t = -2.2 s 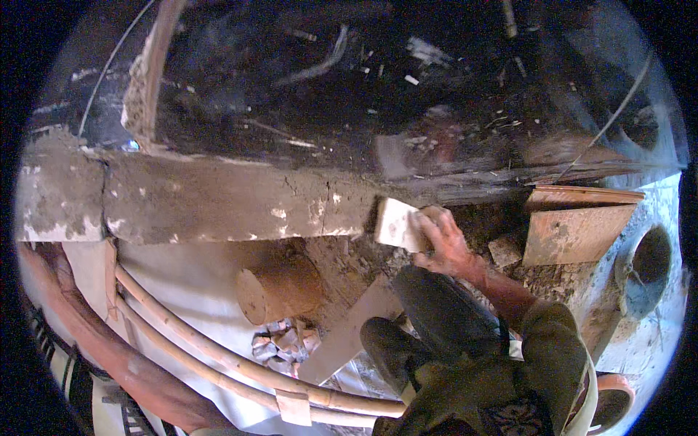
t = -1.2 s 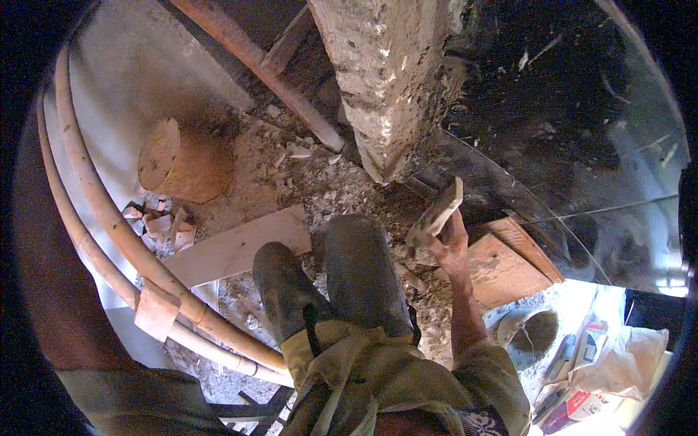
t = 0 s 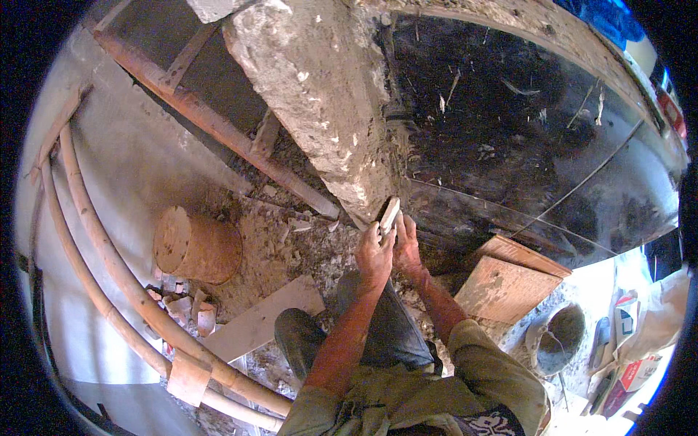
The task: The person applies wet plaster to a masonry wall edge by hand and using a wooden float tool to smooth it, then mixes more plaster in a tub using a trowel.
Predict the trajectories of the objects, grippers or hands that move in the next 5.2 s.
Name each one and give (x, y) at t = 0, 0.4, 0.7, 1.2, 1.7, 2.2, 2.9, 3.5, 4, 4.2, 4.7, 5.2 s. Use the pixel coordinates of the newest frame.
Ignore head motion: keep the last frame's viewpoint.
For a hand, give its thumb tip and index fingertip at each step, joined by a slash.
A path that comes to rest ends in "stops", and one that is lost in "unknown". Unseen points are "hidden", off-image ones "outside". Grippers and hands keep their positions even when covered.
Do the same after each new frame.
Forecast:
wooden plastering float: (388, 216) (385, 214) (379, 211) (381, 188) (424, 235) (401, 226) (380, 188) (387, 209) (385, 214) (382, 200) (359, 148) (393, 223)
left hand: (395, 232)/(381, 223) (385, 224)/(378, 223) (378, 222)/(371, 221) (377, 206)/(368, 201) (419, 253)/(413, 250) (402, 240)/(393, 238) (380, 203)/(369, 201) (382, 232)/(373, 223) (384, 227)/(375, 225) (380, 213)/(371, 210) (353, 166)/(344, 160) (385, 239)/(377, 232)
right hand: (385, 237)/(401, 211) (377, 241)/(392, 218) (370, 237)/(381, 216) (370, 225)/(384, 196) (408, 257)/(417, 237) (391, 241)/(402, 227) (373, 216)/(381, 201) (377, 238)/(398, 211) (377, 233)/(392, 217) (371, 224)/(389, 206) (354, 184)/(371, 162) (383, 249)/(402, 227)

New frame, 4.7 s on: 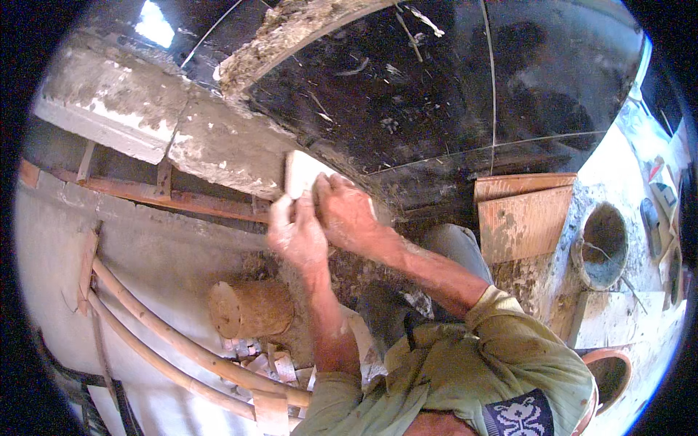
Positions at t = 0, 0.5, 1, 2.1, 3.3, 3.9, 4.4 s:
wooden plastering float: (305, 178) (378, 216) (358, 197) (342, 165) (409, 237) (384, 208) (357, 195)
left hand: (305, 194)/(297, 193) (376, 232)/(369, 230) (358, 210)/(351, 212) (348, 193)/(336, 191) (410, 253)/(404, 253) (387, 221)/(381, 222) (357, 211)/(349, 212)
right hand: (318, 204)/(323, 182) (382, 241)/(389, 216) (362, 221)/(365, 203) (364, 205)/(361, 170) (412, 265)/(411, 245) (385, 235)/(386, 218) (368, 219)/(373, 196)

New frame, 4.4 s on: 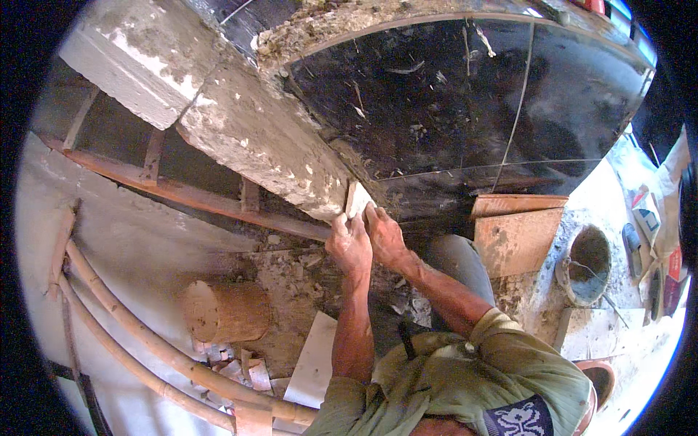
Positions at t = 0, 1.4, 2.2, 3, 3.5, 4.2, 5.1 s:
wooden plastering float: (357, 201) (348, 279) (314, 323) (313, 351) (322, 348) (322, 350) (309, 344)
left hand: (358, 216)/(349, 217) (361, 302)/(352, 298) (316, 340)/(313, 340) (295, 352)/(290, 355) (305, 349)/(304, 353) (304, 350)/(303, 350) (302, 333)/(301, 335)
right hand: (364, 227)/(372, 204) (408, 264)/(394, 274) (383, 294)/(378, 303) (372, 259)/(373, 237) (343, 240)/(359, 208) (345, 249)/(359, 215) (291, 169)/(293, 118)

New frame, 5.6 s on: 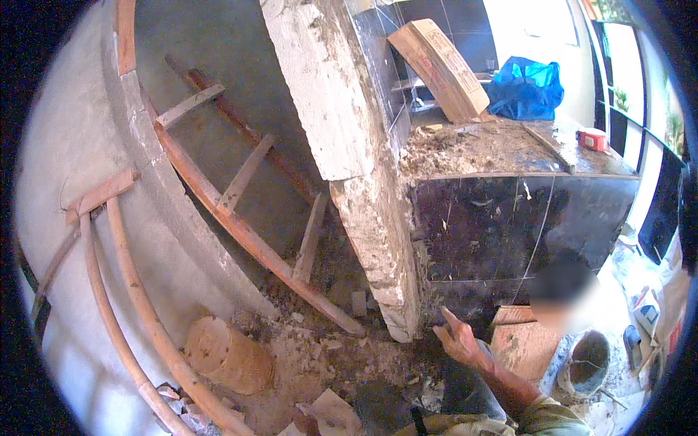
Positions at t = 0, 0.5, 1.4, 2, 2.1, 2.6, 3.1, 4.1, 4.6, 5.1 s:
mortar-caked bucket with wire handle: (586, 363) (586, 363) (586, 363) (586, 363) (586, 363) (586, 363) (586, 363) (616, 349) (634, 306) (624, 329)
left hand: (301, 400)/(298, 404) (299, 387)/(293, 387) (334, 350)/(330, 345) (367, 371)/(363, 364) (372, 366)/(367, 359) (447, 393)/(425, 371) (560, 393)/(543, 368) (600, 350)/(594, 348) (623, 308)/(615, 307) (613, 325)/(603, 321)
right hand: (439, 327)/(447, 305) (466, 350)/(475, 333) (544, 395)/(553, 385) outside unknown

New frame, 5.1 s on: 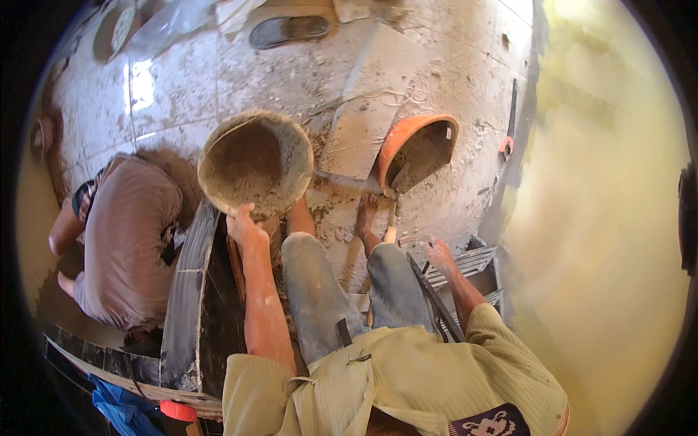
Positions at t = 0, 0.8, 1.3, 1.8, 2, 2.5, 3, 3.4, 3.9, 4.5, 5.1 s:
mortar-caked bucket with wire handle: (255, 165) (326, 192) (335, 187) (337, 185) (342, 182) (330, 169) (288, 112) (281, 62) (289, 66) (298, 71) (298, 71)
pointed metal trowel: (398, 182) (398, 182) (406, 167) (391, 149) (386, 147) (408, 150) (417, 166) (407, 189) (416, 165) (398, 184) (398, 184)
left hand: (251, 205)/(238, 201) (307, 227)/(294, 216) (317, 219)/(299, 207) (315, 219)/(302, 207) (320, 217)/(307, 205) (303, 207)/(290, 198) (267, 150)/(252, 145) (265, 90)/(259, 88) (292, 201)/(284, 195) (345, 315)/(340, 313) (341, 327)/(338, 321)
right hand: (422, 244)/(423, 241) (387, 204)/(392, 201) (404, 193)/(410, 189) (391, 168)/(396, 164) (384, 171)/(387, 166) (404, 181)/(412, 173) (410, 198)/(418, 192) (406, 221)/(412, 215) (410, 183)/(418, 180) (446, 205)/(446, 194) (429, 217)/(430, 206)

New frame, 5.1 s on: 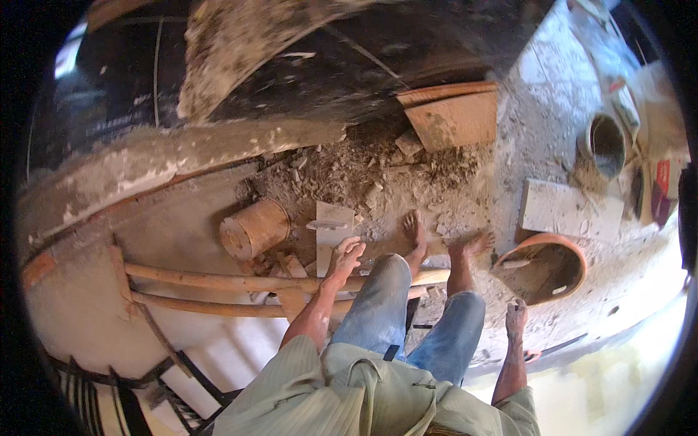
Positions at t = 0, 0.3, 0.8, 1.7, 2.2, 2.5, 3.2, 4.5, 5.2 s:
left hand: (363, 244)/(359, 239) (342, 244)/(341, 238) (367, 270)/(369, 267) (376, 249)/(374, 245) (365, 235)/(354, 231) (364, 231)/(352, 226) (374, 233)/(358, 223) (353, 201)/(342, 194) (338, 169)/(331, 169)
right hand: (511, 305)/(516, 301) (507, 261)/(511, 255) (485, 188)/(483, 176) (429, 153)/(423, 144) (370, 138)/(357, 136) (366, 133)/(356, 128) (377, 128)/(374, 119) (378, 150)/(374, 144) (365, 148)/(358, 142)

